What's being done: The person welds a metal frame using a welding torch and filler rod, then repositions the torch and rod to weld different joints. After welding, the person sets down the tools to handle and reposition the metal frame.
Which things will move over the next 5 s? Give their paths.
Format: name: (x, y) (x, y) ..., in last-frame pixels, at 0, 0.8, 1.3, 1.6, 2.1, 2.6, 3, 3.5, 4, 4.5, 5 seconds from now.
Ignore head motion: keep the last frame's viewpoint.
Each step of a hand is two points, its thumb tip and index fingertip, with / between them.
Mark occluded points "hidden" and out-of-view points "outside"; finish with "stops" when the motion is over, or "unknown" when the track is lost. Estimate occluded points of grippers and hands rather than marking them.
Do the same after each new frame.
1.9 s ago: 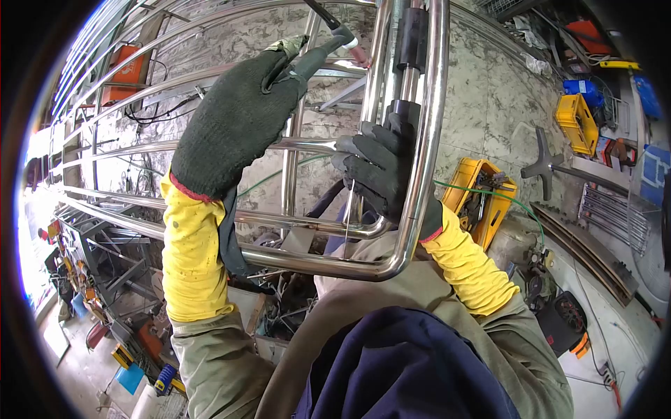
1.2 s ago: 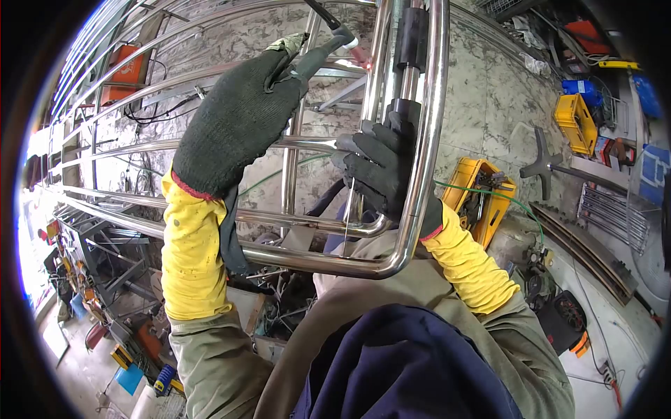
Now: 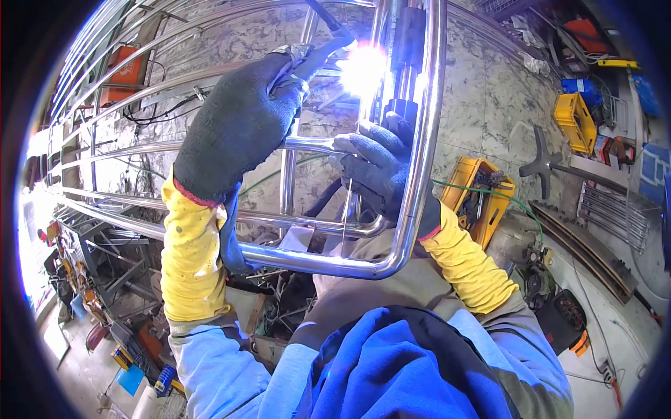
left hand: (296, 84)/(292, 79) (295, 81)/(288, 80) (293, 82)/(280, 92) (293, 81)/(283, 85) (291, 86)/(291, 76) (297, 90)/(283, 92) (296, 93)/(288, 86) (295, 97)/(285, 63) (296, 100)/(285, 69) (302, 106)/(299, 85) (300, 103)/(288, 96)
right hand: (356, 181)/(340, 156) (357, 181)/(342, 158) (358, 183)/(340, 158) (360, 183)/(341, 160) (358, 182)/(342, 160) (355, 179)/(341, 161) (355, 175)/(342, 158) (357, 173)/(343, 154) (359, 172)/(344, 155) (351, 158)/(340, 148) (361, 164)/(345, 144)

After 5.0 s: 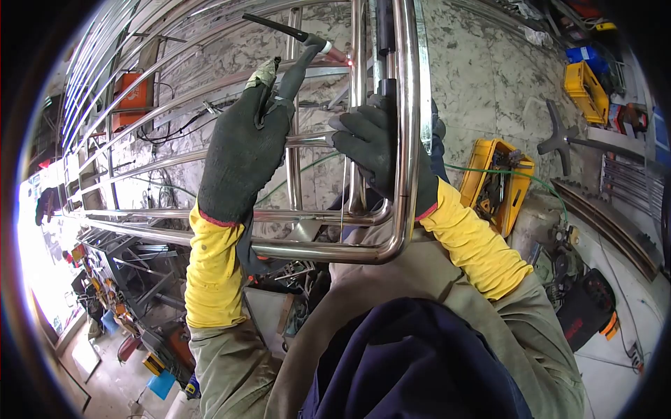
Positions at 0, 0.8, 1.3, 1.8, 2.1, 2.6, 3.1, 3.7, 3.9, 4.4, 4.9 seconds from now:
TIG welding torch: (291, 80) (293, 80) (290, 81) (291, 82) (296, 85) (292, 86) (292, 88) (298, 91) (296, 90) (210, 102) (217, 95)
thin metal filler rod: (344, 178) (347, 181) (351, 178) (350, 177) (350, 177) (351, 177) (352, 177) (350, 176) (352, 176) (356, 172) (361, 171)
left hand: (287, 103)/(279, 99) (282, 107)/(278, 94) (286, 107)/(278, 101) (282, 106)/(274, 93) (285, 117)/(282, 103) (286, 118)/(281, 119) (282, 119)/(272, 88) (291, 123)/(285, 107) (290, 122)/(282, 105) (192, 110)/(213, 102) (205, 112)/(225, 96)
right hand: (360, 153)/(340, 136) (356, 158)/(341, 149) (365, 148)/(345, 139) (359, 152)/(346, 139) (360, 154)/(346, 138) (362, 152)/(350, 140) (362, 151)/(350, 139) (358, 149)/(346, 139) (361, 152)/(346, 139) (372, 157)/(351, 133) (376, 149)/(356, 127)

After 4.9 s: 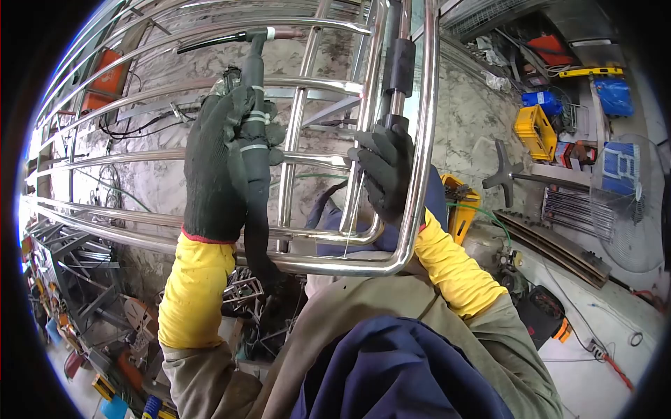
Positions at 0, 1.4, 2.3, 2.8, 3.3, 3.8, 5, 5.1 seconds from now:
TIG welding torch: (253, 89) (319, 99) stops
left hand: (239, 102)/(254, 93) (304, 122)/(302, 124) (305, 123)/(299, 130) (310, 131)/(310, 128) (308, 127)/(301, 132) (306, 128)/(297, 130) (311, 128)/(297, 106) (310, 129)/(296, 107)

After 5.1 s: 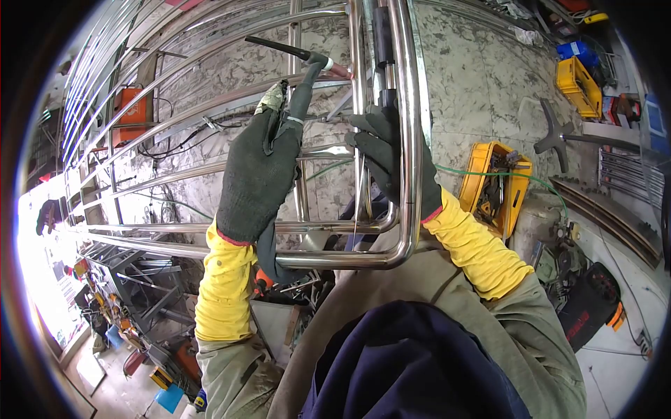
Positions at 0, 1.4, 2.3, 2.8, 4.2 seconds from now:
TIG welding torch: (301, 100) (303, 101) (186, 152) (185, 178) (168, 135)
thin metal filler rod: (360, 183) (360, 182) (370, 194) hidden (382, 284)
left hand: (291, 130)/(281, 109) (295, 135)/(293, 121) (190, 189)/(206, 178) (202, 204)/(202, 195) (149, 162)/(172, 158)
right hand: (367, 157)/(356, 139) (368, 154)/(355, 136) (381, 139)/(368, 118) (509, 154)/(509, 140) (366, 242)/(366, 212)

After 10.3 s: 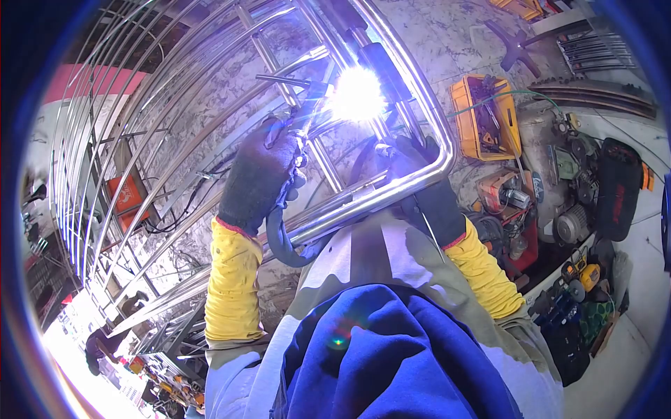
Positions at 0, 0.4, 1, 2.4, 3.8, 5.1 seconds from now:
thin metal filler rod: (427, 221) (426, 221) (426, 231) (420, 234) (419, 238) (409, 229)

